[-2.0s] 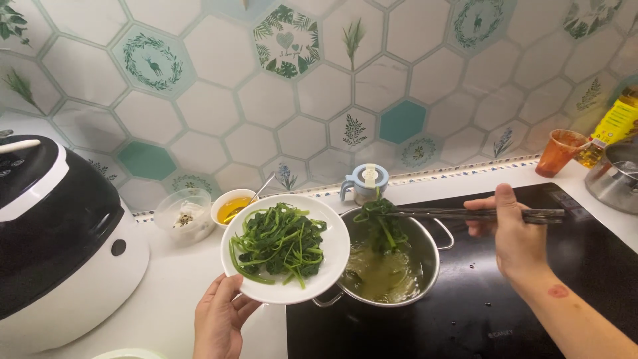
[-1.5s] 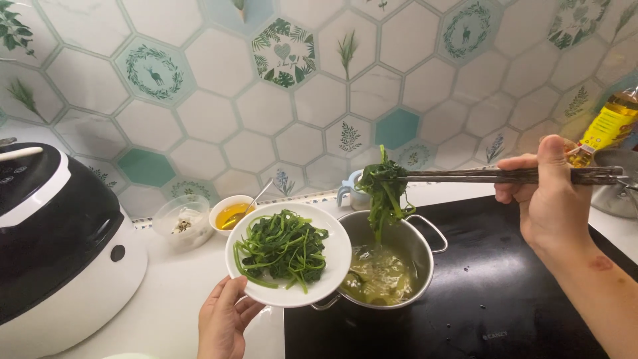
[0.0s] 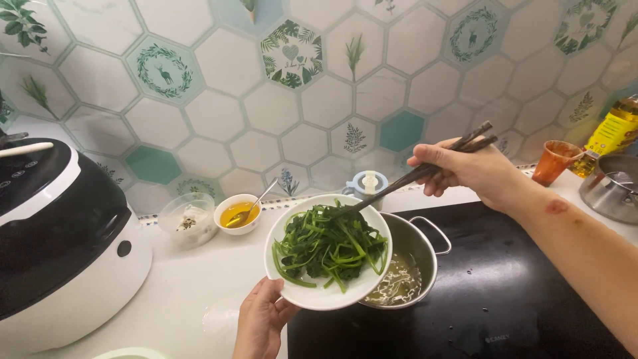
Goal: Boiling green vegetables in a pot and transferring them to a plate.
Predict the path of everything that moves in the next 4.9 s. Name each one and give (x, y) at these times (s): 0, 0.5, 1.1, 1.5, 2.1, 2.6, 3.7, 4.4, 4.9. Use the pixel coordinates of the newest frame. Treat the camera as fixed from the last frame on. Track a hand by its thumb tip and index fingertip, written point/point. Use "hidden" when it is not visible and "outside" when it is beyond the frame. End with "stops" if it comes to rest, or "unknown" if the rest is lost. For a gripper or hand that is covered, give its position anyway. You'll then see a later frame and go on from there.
white plate: (328, 252) (338, 257) (322, 239) (321, 236) (299, 234) (303, 234) (330, 244) (300, 235) (295, 234)
pair of dark chopsticks: (421, 172) (407, 170) (426, 212) (434, 200) (465, 226) (392, 244) (411, 167) (469, 170) (401, 254)
pile of boiled greens: (327, 245) (338, 249) (319, 233) (317, 232) (297, 230) (301, 230) (326, 237) (298, 232) (293, 229)
left hand: (279, 281)/(288, 271) (285, 282)/(293, 272) (286, 271)/(285, 264) (287, 270)/(285, 262) (263, 269)/(263, 263) (265, 268)/(266, 262) (287, 273)/(287, 264) (261, 269)/(264, 263) (256, 270)/(259, 264)
right hand: (424, 147)/(416, 165) (402, 151)/(397, 165) (417, 210)/(407, 211) (424, 171)/(426, 192) (461, 205)/(456, 205) (380, 239)/(377, 246) (426, 147)/(415, 159) (489, 147)/(474, 160) (403, 249)/(397, 251)

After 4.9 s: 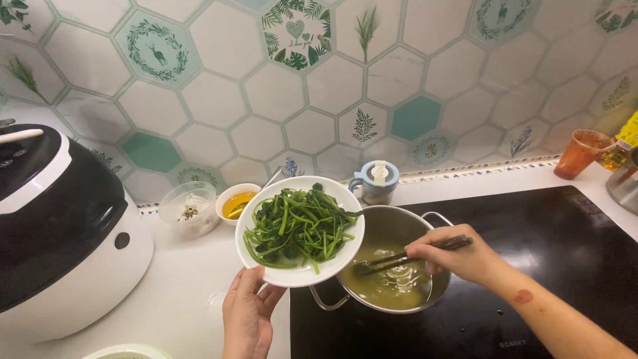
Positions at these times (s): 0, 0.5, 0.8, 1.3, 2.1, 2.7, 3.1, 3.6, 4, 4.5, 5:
white plate: (300, 231) (295, 238) (325, 242) (302, 235) (289, 239) (327, 245) (339, 245) (340, 247) (343, 243) (354, 237) (364, 228)
pair of dark chopsticks: (414, 256) (489, 185) (426, 208) (506, 171) (452, 212) (498, 197) (450, 229) (490, 199) (471, 206) (436, 215) (431, 200)
pile of boiled greens: (298, 226) (293, 233) (321, 237) (301, 231) (286, 234) (324, 239) (334, 239) (335, 242) (339, 238) (351, 230) (364, 224)
left hand: (258, 270)/(262, 262) (255, 274)/(258, 266) (279, 276)/(281, 266) (261, 272)/(267, 266) (246, 278)/(252, 270) (279, 278)/(281, 268) (293, 276)/(293, 267) (289, 277)/(291, 267) (292, 250)/(294, 241) (312, 228)/(313, 220) (333, 208)/(332, 199)
right hand: (416, 251)/(409, 253) (519, 149)/(489, 179) (417, 212)/(407, 207) (545, 129)/(515, 158) (475, 182)/(456, 206) (506, 159)/(484, 182) (434, 202)/(432, 225) (489, 184)/(482, 183) (474, 186)/(461, 192) (426, 189)/(427, 202) (418, 175)/(418, 188)

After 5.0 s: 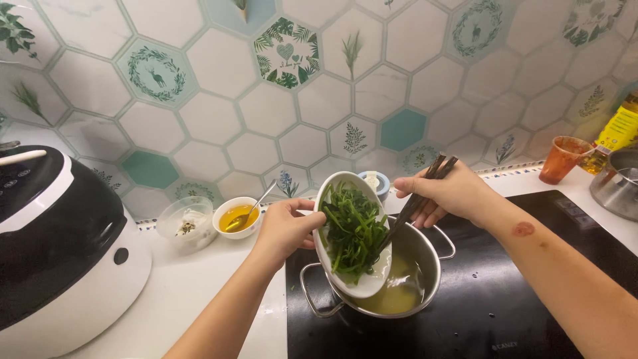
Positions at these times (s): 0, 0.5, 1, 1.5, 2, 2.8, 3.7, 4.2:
white plate: (352, 235) (354, 231) (352, 222) (343, 237) (349, 237) (349, 249) (365, 247) (357, 241)
pair of dark chopsticks: (413, 206) (409, 195) (407, 181) (465, 166) (436, 200) (484, 188) (457, 266) (473, 261)
pile of boiled greens: (352, 231) (355, 228) (353, 219) (342, 233) (346, 230) (349, 243) (361, 241) (354, 234)
left hand: (321, 217)/(321, 209) (329, 208)/(327, 202) (328, 199)/(325, 191) (294, 259)/(303, 258) (301, 265)/(306, 260) (296, 274)/(303, 267) (319, 275)/(320, 268) (305, 274)/(306, 263)
right hand: (399, 183)/(401, 195) (394, 173)/(397, 188) (392, 158)/(396, 174) (469, 107)/(462, 151) (446, 158)/(434, 192) (504, 142)/(487, 179) (455, 272)/(447, 271) (451, 256)/(450, 253)

